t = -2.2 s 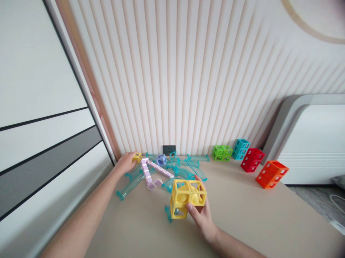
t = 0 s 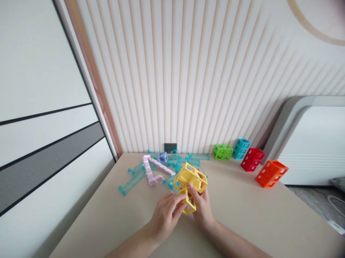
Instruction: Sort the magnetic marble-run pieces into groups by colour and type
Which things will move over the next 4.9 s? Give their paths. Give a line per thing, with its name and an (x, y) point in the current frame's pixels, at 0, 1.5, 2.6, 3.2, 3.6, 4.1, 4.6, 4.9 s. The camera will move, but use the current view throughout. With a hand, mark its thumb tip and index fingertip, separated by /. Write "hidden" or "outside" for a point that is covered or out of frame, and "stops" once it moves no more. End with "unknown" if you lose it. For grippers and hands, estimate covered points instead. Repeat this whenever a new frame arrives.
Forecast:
yellow magnetic cube assembly: (190, 180) (180, 187) (182, 187) (180, 186) (181, 190) (179, 194) (179, 195) (180, 197)
single yellow magnetic cube: (188, 202) (187, 213) (187, 200) hidden hidden hidden hidden hidden
left hand: (183, 206)/(189, 197) (186, 208)/(192, 201) (180, 200)/(179, 182) (175, 196)/(170, 178) (179, 201)/(168, 176) (182, 208)/(166, 176) (184, 213)/(168, 177) (184, 216)/(170, 179)
right hand: (191, 182)/(198, 171) (183, 186)/(181, 185) (191, 178)/(180, 177) (186, 188)/(181, 175) (187, 188)/(183, 177) (184, 191)/(180, 178) (183, 193)/(177, 183) (193, 182)/(180, 177)

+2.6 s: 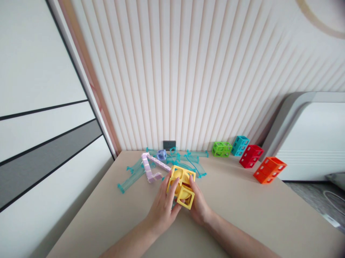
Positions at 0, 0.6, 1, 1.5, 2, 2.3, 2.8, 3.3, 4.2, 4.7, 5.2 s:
yellow magnetic cube assembly: (181, 184) (179, 183) (179, 187) (178, 191) (178, 192) (179, 194) (182, 199) (183, 200) (180, 195) (182, 197) (179, 193)
left hand: (179, 197)/(178, 179) (174, 193)/(169, 175) (178, 198)/(167, 174) (181, 205)/(165, 174) (183, 209)/(167, 174) (183, 213)/(168, 176) (186, 224)/(172, 180) (188, 224)/(173, 180) (185, 218)/(170, 177) (186, 221)/(171, 179) (182, 210)/(169, 177)
right hand: (190, 175)/(179, 175) (185, 185)/(180, 173) (186, 185)/(182, 174) (183, 188)/(179, 176) (182, 190)/(176, 180) (192, 179)/(179, 174) (191, 177)/(171, 189) (192, 177)/(170, 189) (192, 178)/(169, 189) (192, 180)/(170, 188) (190, 179)/(180, 171)

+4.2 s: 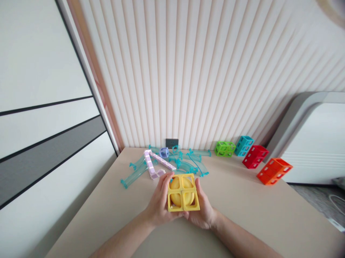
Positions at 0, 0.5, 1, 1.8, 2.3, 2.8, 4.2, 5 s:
yellow magnetic cube assembly: (183, 193) (184, 194) (182, 191) (180, 190) (180, 191) (180, 191) (178, 188) (178, 184)
left hand: (187, 215)/(173, 174) (188, 219)/(174, 176) (184, 207)/(172, 174) (183, 207)/(172, 174) (183, 208)/(172, 174) (182, 206)/(171, 174) (180, 203)/(168, 177) (176, 192)/(169, 177)
right hand: (194, 177)/(171, 187) (195, 179)/(172, 186) (193, 177)/(182, 169) (181, 191)/(184, 168) (182, 190)/(184, 170) (186, 185)/(185, 169) (188, 184)/(183, 174) (180, 192)/(187, 169)

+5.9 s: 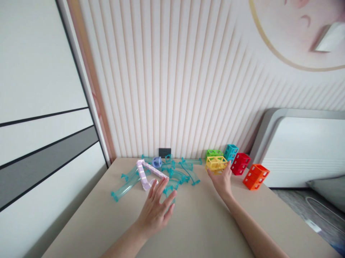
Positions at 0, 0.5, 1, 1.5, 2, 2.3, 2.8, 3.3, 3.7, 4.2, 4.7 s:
blue magnetic cube: (157, 162) (157, 162) (157, 162) (157, 162) (157, 162) (157, 162) (157, 162) (157, 161) (159, 157) (164, 172) (166, 183)
left hand: (169, 201)/(176, 192) (168, 201)/(176, 191) (167, 200)/(176, 189) (169, 203)/(176, 193) (157, 188)/(161, 176) (155, 188)/(159, 175) (154, 188)/(158, 175) (154, 189)/(158, 176) (156, 189)/(158, 176) (161, 190)/(159, 173) (162, 191)/(162, 178)
right hand: (207, 167)/(230, 160) (212, 169)/(226, 161) (212, 169)/(228, 161) (195, 181)/(195, 169) (190, 189)/(184, 184) (193, 186)/(187, 182) (192, 187)/(185, 184) (157, 164)/(157, 154) (161, 161)/(159, 151) (165, 169)/(162, 169) (169, 180)/(166, 172)

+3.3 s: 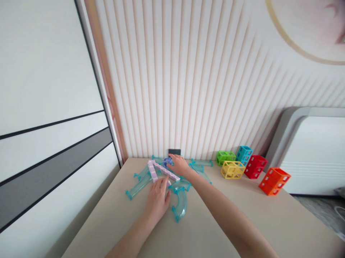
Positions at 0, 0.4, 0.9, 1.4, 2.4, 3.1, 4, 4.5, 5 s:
blue magnetic cube: (168, 162) (170, 158) (176, 173) (179, 184) (195, 211) (290, 210) stops
left hand: (166, 190)/(170, 177) (168, 190)/(169, 176) (174, 191)/(171, 173) (175, 192)/(175, 178) (191, 219)/(199, 208) (186, 218)/(198, 214) (186, 211)/(195, 207) (168, 188)/(168, 176) (160, 181)/(162, 175)
right hand: (168, 164)/(168, 155) (172, 162)/(170, 151) (176, 170)/(174, 170) (181, 181)/(177, 173) (197, 219)/(189, 201) (284, 208)/(295, 206) (238, 198)/(234, 187) (187, 183)/(182, 178) (189, 184)/(186, 178)

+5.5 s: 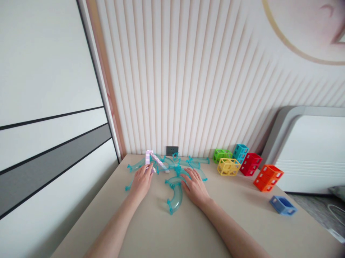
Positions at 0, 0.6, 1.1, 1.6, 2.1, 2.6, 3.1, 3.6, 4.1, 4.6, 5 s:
teal curved tube: (177, 195) (177, 195) (173, 199) (173, 198) (171, 198) (168, 187) stops
teal straight track: (170, 172) (170, 172) (170, 172) (169, 172) (169, 166) (169, 165) (167, 165) (167, 165) (181, 176) (193, 206) (193, 208)
teal straight track: (197, 168) (197, 168) (197, 168) (197, 168) (197, 168) (197, 168) (197, 168) (197, 168) (197, 168) (193, 166) (189, 164)
left hand: (151, 172)/(154, 165) (168, 186)/(174, 181) (160, 183)/(167, 178) (158, 186)/(166, 176) (160, 181)/(168, 171) (161, 179)/(167, 169) (161, 179)/(165, 169) (161, 178)/(164, 168) (167, 188)/(175, 181) (177, 207)/(185, 209) (177, 210)/(181, 213)
right hand: (183, 181)/(180, 176) (181, 184)/(178, 179) (183, 190)/(173, 185) (180, 196)/(171, 191) (175, 202)/(171, 190) (173, 191)/(171, 182) (180, 181)/(176, 174) (181, 181)/(177, 173) (194, 175)/(191, 168) (198, 171)/(196, 167) (198, 170)/(195, 166)

